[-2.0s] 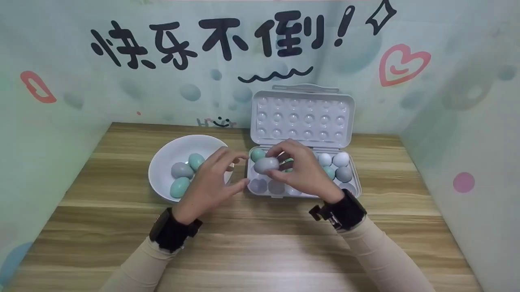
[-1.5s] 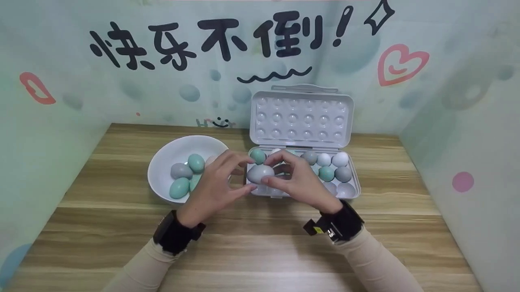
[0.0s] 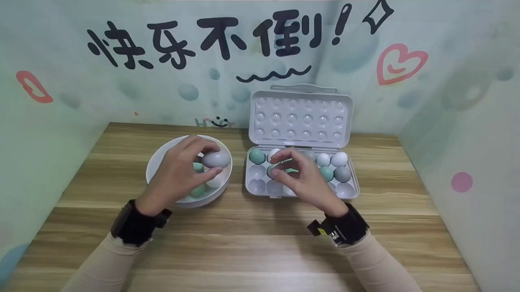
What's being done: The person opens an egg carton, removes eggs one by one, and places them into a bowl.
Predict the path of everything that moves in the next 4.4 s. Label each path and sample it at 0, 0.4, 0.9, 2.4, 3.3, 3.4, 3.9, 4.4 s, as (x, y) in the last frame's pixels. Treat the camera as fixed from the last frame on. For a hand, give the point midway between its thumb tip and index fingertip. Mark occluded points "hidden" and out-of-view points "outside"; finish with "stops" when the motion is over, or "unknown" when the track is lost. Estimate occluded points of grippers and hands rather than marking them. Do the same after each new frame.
grey egg: (215, 159) (195, 152) (183, 153) hidden (178, 162) stops
left hand: (218, 154) (198, 148) (186, 148) (202, 150) (256, 169) (257, 170) stops
right hand: (270, 161) (274, 161) (275, 163) (277, 161) (268, 167) (267, 169) (268, 172) (270, 166)

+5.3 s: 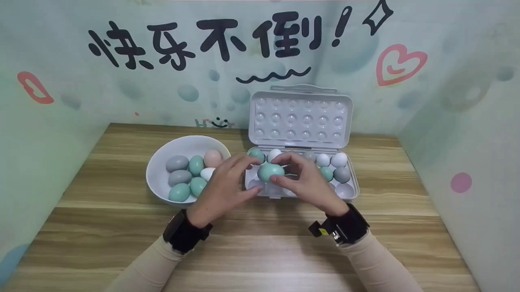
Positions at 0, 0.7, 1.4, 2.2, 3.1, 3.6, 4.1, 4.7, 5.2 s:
mint green egg: (271, 172) (265, 178) (261, 178) (216, 153) (207, 179) (212, 182) stops
left hand: (260, 169) (264, 173) (261, 172) (218, 148) (208, 174) (214, 176) (221, 170) (259, 168) (270, 174)
right hand: (269, 165) (265, 170) (267, 169) (284, 155) (284, 155) (285, 154) (284, 159) (287, 163) (285, 169)

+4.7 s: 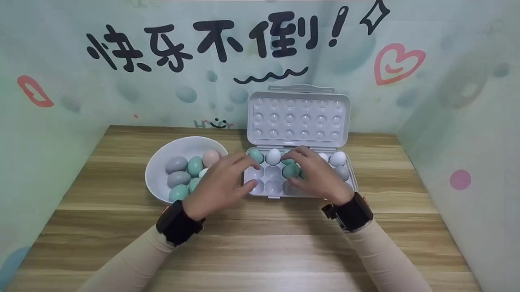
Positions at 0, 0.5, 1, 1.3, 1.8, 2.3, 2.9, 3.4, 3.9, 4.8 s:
mint green egg: (291, 171) (291, 171) (288, 173) (289, 172) (290, 168) (285, 168) (274, 178) (272, 179) (259, 169) (200, 154)
left hand: (257, 169) (268, 174) (267, 175) (266, 173) (265, 168) (268, 169) (273, 175) (273, 176) (259, 164) (203, 150)
right hand: (285, 163) (283, 169) (286, 170) (285, 170) (286, 163) (284, 162) (275, 171) (273, 173) (278, 165) (289, 158)

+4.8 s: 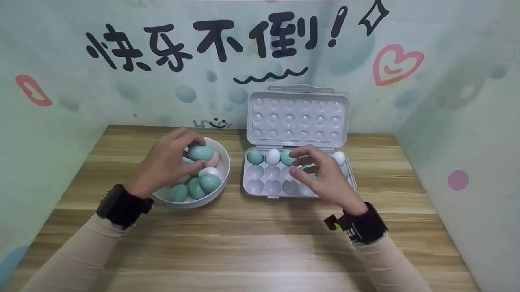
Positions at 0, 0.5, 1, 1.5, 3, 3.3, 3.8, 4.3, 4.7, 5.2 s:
mint green egg: (200, 153) (184, 154) (185, 154) (188, 153) stops
mint green egg: (306, 170) (306, 170) (306, 170) (306, 170) (306, 170) (306, 170) (306, 170) (303, 174) (305, 172) (295, 166)
left hand: (203, 149) (188, 150) (189, 149) (188, 148) (240, 159) (263, 171) (276, 178) (276, 181) (274, 176) (271, 167)
right hand: (289, 157) (288, 158) (287, 159) (288, 159) (301, 161) (302, 166) (300, 171) (299, 173) (301, 169) (292, 160)

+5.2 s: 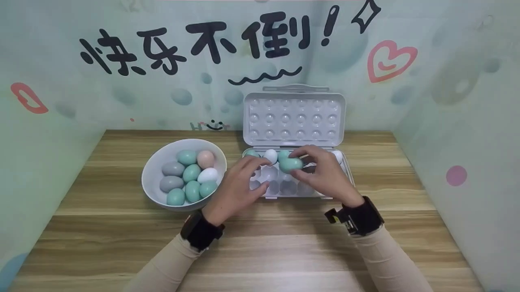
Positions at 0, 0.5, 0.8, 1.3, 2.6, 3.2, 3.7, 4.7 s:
mint green egg: (291, 165) (279, 171) (276, 173) (270, 173) (178, 162) (166, 172) (165, 172) (175, 171)
left hand: (268, 167) (272, 167) (273, 169) (270, 168) (182, 159) (169, 168) (167, 168) (179, 168)
right hand: (289, 160) (279, 164) (276, 166) (275, 165) (299, 158) (303, 157) stops

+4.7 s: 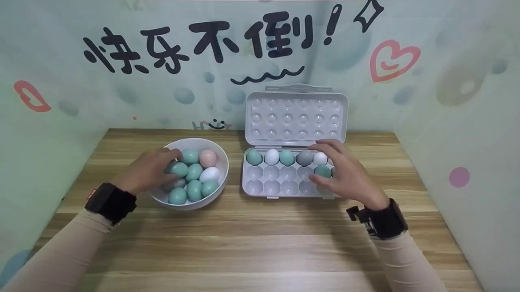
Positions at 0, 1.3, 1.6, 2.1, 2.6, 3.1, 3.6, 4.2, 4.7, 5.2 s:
mint green egg: (322, 173) (322, 173) (322, 173) (319, 173) (321, 169) (299, 167) (286, 176) (280, 179) (276, 179) (250, 160)
left hand: (181, 167) (266, 173) (270, 176) (272, 180) (271, 177) (272, 169) (277, 173) (280, 176) (276, 174) (252, 156)
right hand: (308, 157) (313, 167) (314, 169) (316, 173) (317, 165) (297, 162) (287, 170) (283, 173) (283, 172) (299, 156)

